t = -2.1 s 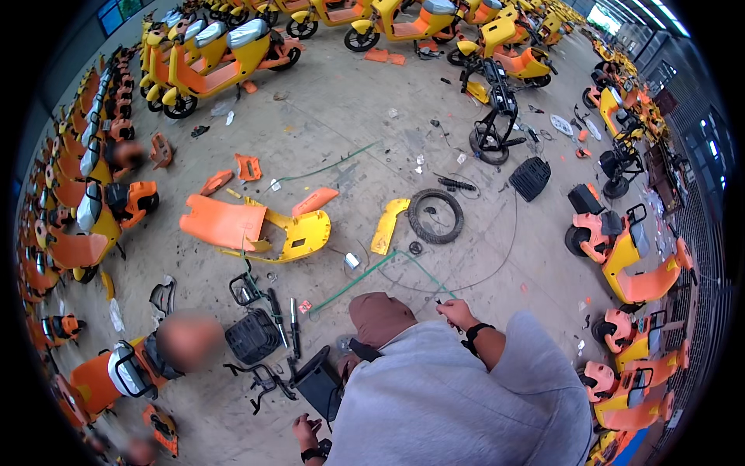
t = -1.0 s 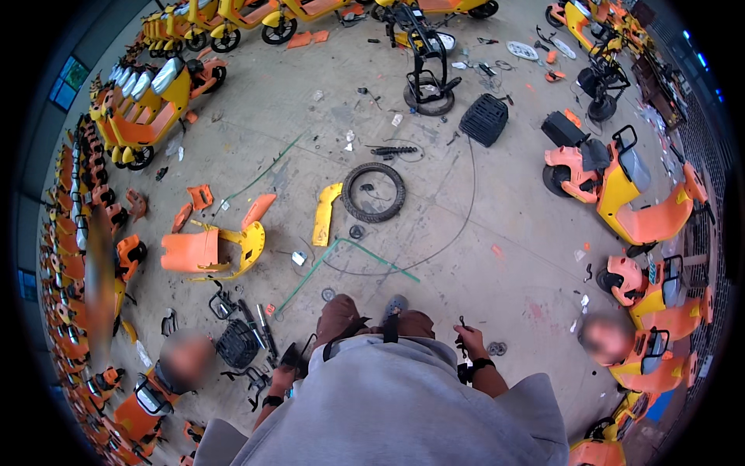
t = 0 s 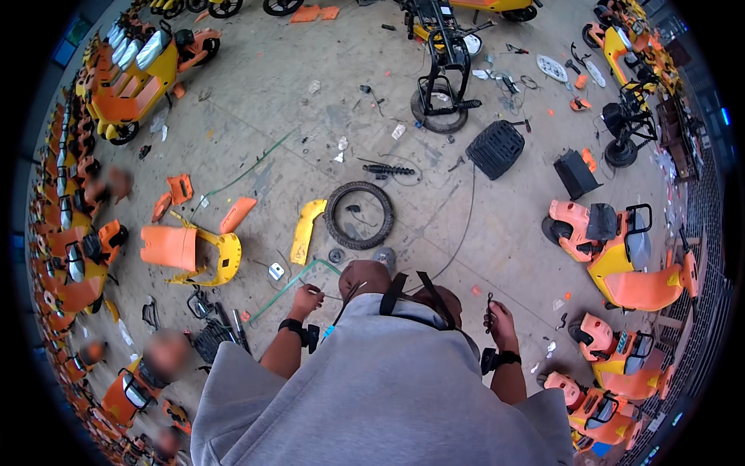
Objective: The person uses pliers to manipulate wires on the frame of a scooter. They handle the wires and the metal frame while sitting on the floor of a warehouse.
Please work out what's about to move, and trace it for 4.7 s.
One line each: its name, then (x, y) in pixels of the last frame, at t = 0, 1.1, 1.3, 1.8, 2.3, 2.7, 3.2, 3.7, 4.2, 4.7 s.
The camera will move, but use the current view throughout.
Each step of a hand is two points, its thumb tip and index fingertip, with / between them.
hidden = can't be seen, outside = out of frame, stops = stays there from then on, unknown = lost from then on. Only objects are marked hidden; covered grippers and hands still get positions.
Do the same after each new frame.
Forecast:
small dark wrench: (490, 309) (538, 239) (535, 222) (537, 209) (531, 195) (535, 199) (533, 206) (531, 213) (546, 238) (560, 242)
left hand: (323, 294)/(320, 293) (390, 205)/(381, 203) (384, 241)/(375, 242) (390, 229)/(382, 230) (380, 234)/(375, 237) (386, 214)/(380, 215) (383, 217)/(377, 219) (386, 207)/(381, 207) (383, 190)/(379, 191) (444, 202)/(434, 203)
right hand: (492, 304)/(489, 303) (537, 230)/(534, 237) (532, 216)/(528, 222) (532, 201)/(531, 208) (525, 190)/(525, 194) (528, 197)/(528, 201) (528, 202)/(527, 207) (524, 208)/(524, 215) (538, 232)/(536, 241) (556, 237)/(554, 244)

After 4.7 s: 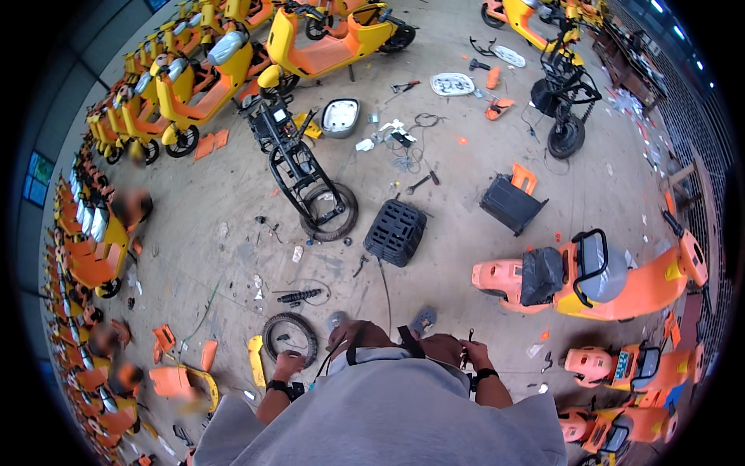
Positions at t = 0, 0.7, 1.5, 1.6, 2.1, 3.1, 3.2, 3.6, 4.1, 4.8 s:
small dark wrench: (469, 343) (500, 277) (485, 178) (484, 167) (454, 155) (404, 142) (405, 140) (413, 145) hidden hidden
left hand: (305, 357)/(302, 356) (349, 325)/(347, 327) (395, 305)/(392, 311) (395, 301)/(393, 307) (397, 323)/(395, 330) (303, 244)/(308, 248) (291, 230)/(295, 233) (274, 221)/(277, 220) (280, 213)/(285, 210) (303, 220)/(308, 218)
right hand: (460, 341)/(462, 346) (494, 276)/(497, 283) (480, 179)/(484, 185) (481, 169)/(486, 175) (455, 160)/(459, 165) (402, 144)/(413, 148) (402, 143)/(414, 146) (406, 149)/(415, 154) (406, 178)/(412, 179) (405, 192)/(408, 192)

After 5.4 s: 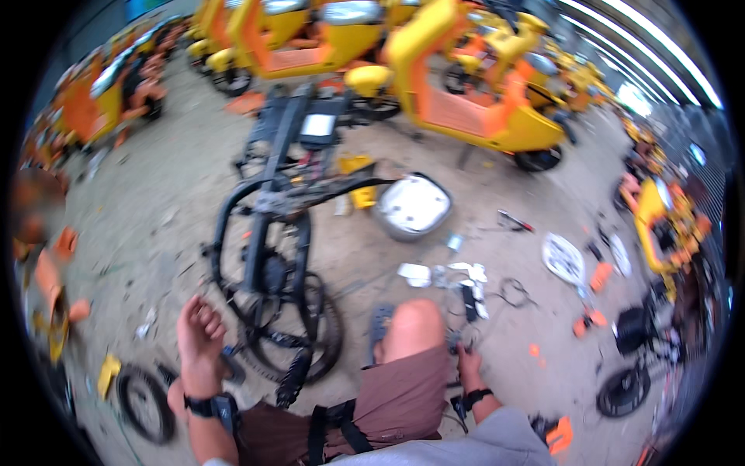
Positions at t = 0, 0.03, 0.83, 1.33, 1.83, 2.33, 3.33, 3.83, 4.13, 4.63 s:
small dark wrench: (470, 348) (486, 342) (257, 320) (273, 297) (274, 295) (257, 334) hidden hidden hidden hidden
small silver bolt: hidden hidden hidden (249, 307) (258, 316) (214, 249) (261, 201) (270, 194) (262, 196) (264, 202)
left hand: (193, 297)/(199, 307) (197, 301)/(203, 310) (239, 342)/(245, 337) (247, 320)/(244, 306) (262, 325)/(251, 308) (213, 254)/(213, 247) (257, 204)/(257, 197) (249, 206)/(267, 189) (260, 202)/(260, 194) (260, 202)/(258, 195)
right hand: (457, 344)/(459, 350) (465, 337)/(466, 342) (252, 339)/(251, 338) (256, 311)/(255, 304) (265, 311)/(261, 310) (257, 344)/(257, 342) (285, 381)/(285, 376) stops

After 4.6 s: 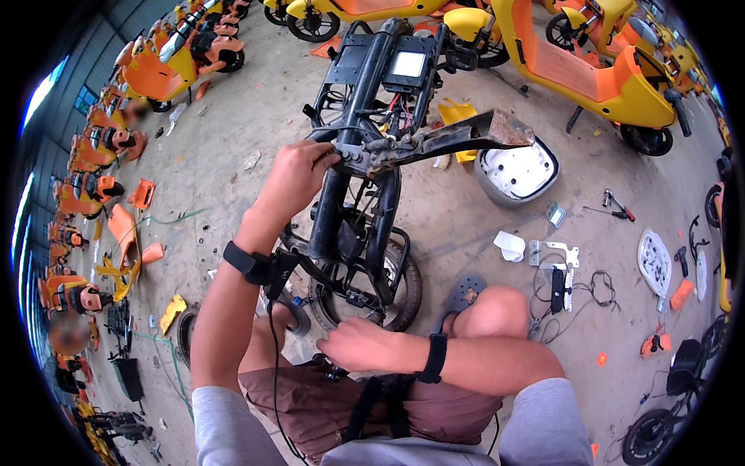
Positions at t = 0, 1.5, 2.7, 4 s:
small silver bolt: (339, 156) (324, 152) (335, 156) (344, 161)
right hand: (337, 353)/(337, 349) (355, 350)/(353, 333) (447, 137)/(450, 130) (424, 141)/(424, 140)

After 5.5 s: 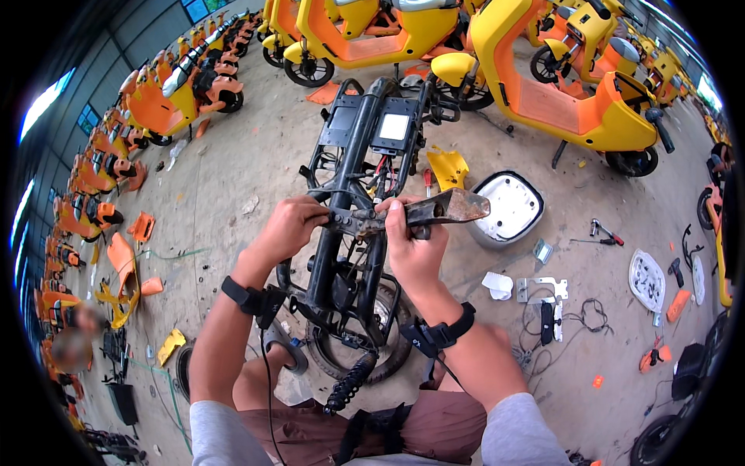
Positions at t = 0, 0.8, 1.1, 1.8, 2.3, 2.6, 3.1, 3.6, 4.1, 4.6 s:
left hand: (325, 219)/(326, 209) (318, 218)/(312, 213) (301, 215)/(306, 203) (304, 211)/(301, 204) (326, 222)/(326, 207) (327, 221)/(321, 215) (330, 219)/(319, 214) (344, 212)/(341, 205) (345, 207)/(336, 203) (347, 206)/(342, 201)
right hand: (393, 204)/(389, 209) (386, 203)/(382, 209) (378, 202)/(379, 208) (377, 203)/(382, 207) (393, 200)/(390, 202) (395, 202)/(390, 207) (397, 197)/(394, 198) (431, 178)/(421, 174) (433, 174)/(428, 167) (428, 177)/(428, 170)

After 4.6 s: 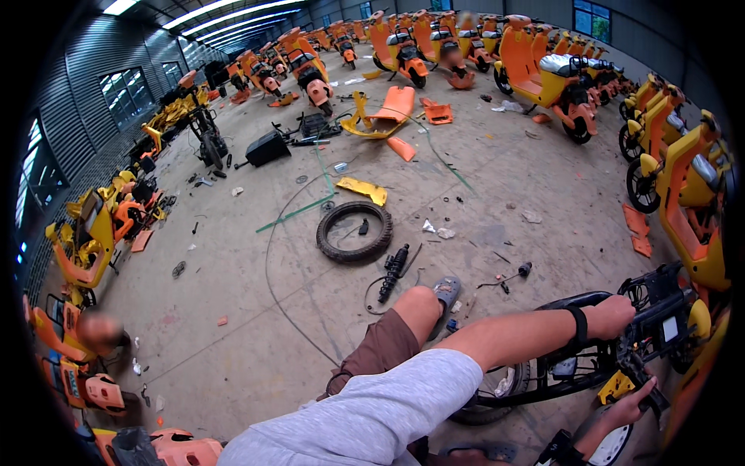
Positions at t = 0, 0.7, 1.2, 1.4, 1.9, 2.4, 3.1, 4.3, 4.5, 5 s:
small dark wrench: hidden hidden hidden hidden hidden hidden hidden (595, 383) (594, 370) (583, 345)
left hand: (615, 330)/(616, 325) (615, 329)/(618, 323) (610, 331)/(612, 326) (615, 330)/(615, 324) (613, 331)/(615, 327) (614, 332)/(613, 324) (607, 331)/(611, 326) (581, 399)/(576, 402) (595, 360)/(589, 363) (598, 335)/(590, 343)
right hand: (653, 378)/(653, 374) (653, 380)/(651, 373) (653, 379)/(651, 371) (652, 381)/(651, 373) (650, 382)/(646, 374) (651, 380)/(649, 372) (652, 377)/(652, 371) (630, 380)/(611, 373) (628, 381)/(613, 378) (631, 388)/(644, 385)

